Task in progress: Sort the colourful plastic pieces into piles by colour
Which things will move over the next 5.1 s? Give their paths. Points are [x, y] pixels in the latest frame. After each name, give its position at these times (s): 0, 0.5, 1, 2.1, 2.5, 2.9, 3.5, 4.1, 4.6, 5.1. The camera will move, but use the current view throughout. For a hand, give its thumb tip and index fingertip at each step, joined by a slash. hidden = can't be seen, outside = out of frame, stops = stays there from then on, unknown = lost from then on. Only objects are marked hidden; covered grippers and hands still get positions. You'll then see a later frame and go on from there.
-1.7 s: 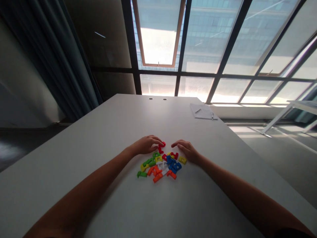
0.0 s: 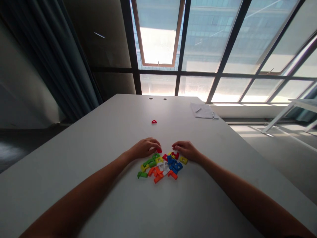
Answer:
red plastic piece: [159, 151] [152, 140] [147, 127] [152, 123] stops
red plastic piece: [175, 155] [175, 155] [175, 155] [175, 155] [175, 155] [178, 142] [172, 135] [161, 124] [156, 123] [156, 123]
left hand: [158, 149]/[161, 153] [153, 141]/[152, 139] [148, 129]/[149, 128] [150, 128]/[150, 120] [149, 134]/[152, 131] [149, 138]/[151, 135] stops
right hand: [173, 148]/[171, 148] [173, 148]/[171, 149] [174, 148]/[171, 148] [175, 149]/[171, 149] [180, 151]/[176, 154] [184, 142]/[178, 141] [173, 137]/[171, 137] [163, 124]/[162, 123] [162, 127]/[159, 119] [185, 148]/[183, 149]

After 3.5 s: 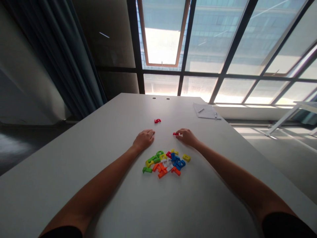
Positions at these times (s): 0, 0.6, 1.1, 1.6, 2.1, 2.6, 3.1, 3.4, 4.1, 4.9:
red plastic piece: [176, 134] [164, 123] [160, 122] stops
yellow plastic piece: [186, 158] [186, 158] [186, 158] [186, 158] [185, 147] [183, 142] [172, 127] [173, 125] [174, 121] [174, 121]
yellow plastic piece: [174, 152] [174, 152] [174, 152] [174, 152] [174, 152] [174, 152] [174, 152] [174, 152] [174, 152] [177, 142]
right hand: [177, 136]/[174, 136] [167, 123]/[165, 122] [165, 126]/[162, 119] [188, 147]/[186, 148] [186, 147]/[184, 144] [186, 145]/[182, 143] [172, 129]/[170, 124] [173, 129]/[171, 126] [171, 127]/[173, 120] [179, 142]/[178, 143]

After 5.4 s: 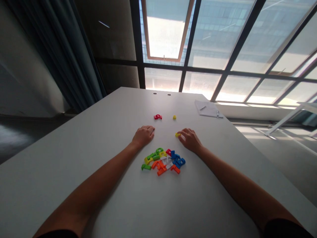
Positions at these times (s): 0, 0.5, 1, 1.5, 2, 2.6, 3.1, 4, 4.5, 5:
red plastic piece: [168, 152] [168, 152] [168, 152] [168, 152] [169, 152] [172, 146] [174, 141] [180, 146] stops
yellow plastic piece: [177, 135] [179, 124] [177, 120] stops
yellow plastic piece: [163, 154] [163, 154] [163, 154] [163, 154] [163, 154] [163, 154] [163, 154] [187, 124] [181, 116] [178, 116]
blue plastic piece: [173, 155] [173, 155] [173, 155] [173, 155] [173, 155] [176, 150] [179, 147] [183, 152] stops
right hand: [180, 136]/[178, 134] [179, 124]/[178, 122] [178, 120]/[179, 113] [179, 129]/[178, 122] [171, 151]/[168, 151] [171, 150]/[165, 153] [178, 141]/[169, 139] [186, 124]/[186, 123] [181, 118]/[181, 118] [180, 116]/[179, 114]

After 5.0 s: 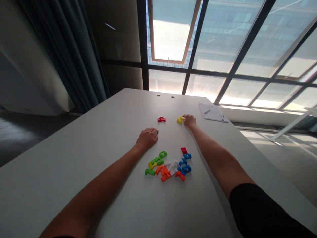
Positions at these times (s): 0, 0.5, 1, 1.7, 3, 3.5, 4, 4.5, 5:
red plastic piece: [184, 151] [184, 151] [184, 151] [184, 151] [163, 122] stops
blue plastic piece: [187, 157] [187, 157] [187, 157] [187, 157] [187, 157] [187, 157] [189, 152] [195, 127] [193, 120]
left hand: [156, 135]/[158, 133] [157, 135]/[159, 133] [157, 135]/[159, 133] [156, 135]/[158, 133] [157, 135]/[159, 133] [157, 135]/[158, 133] [156, 135]/[159, 132] [151, 142]/[154, 137] [152, 141]/[155, 138]
right hand: [184, 119]/[182, 117] [182, 117]/[184, 118] [184, 118]/[183, 118] [186, 143]/[181, 143] [165, 124]/[163, 121] [181, 142]/[178, 141] [192, 154]/[188, 153] [198, 129]/[194, 127] [194, 128]/[193, 123]

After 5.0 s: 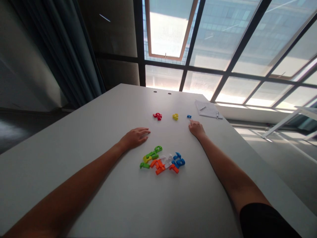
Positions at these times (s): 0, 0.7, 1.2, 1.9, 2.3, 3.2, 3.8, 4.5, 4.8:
blue plastic piece: [177, 156] [178, 150] [191, 124] [189, 118] stops
blue plastic piece: [181, 162] [181, 162] [181, 162] [181, 162] [181, 162] [183, 142] [188, 120] stops
right hand: [190, 124]/[189, 120] [183, 152]/[178, 150] [194, 125]/[192, 122] [189, 118]/[189, 116] [190, 119]/[187, 116] [184, 143]/[182, 143] [188, 120]/[186, 120] [190, 122]/[194, 115] [188, 133]/[187, 131]

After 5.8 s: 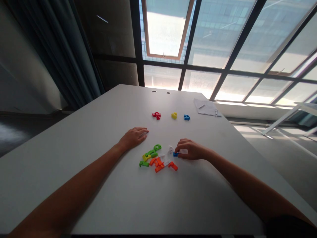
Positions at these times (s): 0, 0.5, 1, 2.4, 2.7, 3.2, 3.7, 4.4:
blue plastic piece: [176, 154] [194, 127] [194, 127] [188, 115] [188, 117] stops
white plastic piece: [170, 149] [170, 149] [170, 149] [170, 149] [170, 149] [170, 149] [176, 143] [190, 128]
right hand: [178, 156]/[175, 155] [194, 129]/[195, 129] [194, 130]/[192, 130] [188, 115]/[186, 114] [189, 117]/[186, 116] [184, 127]/[179, 127] [175, 145]/[173, 144] [191, 130]/[188, 126]

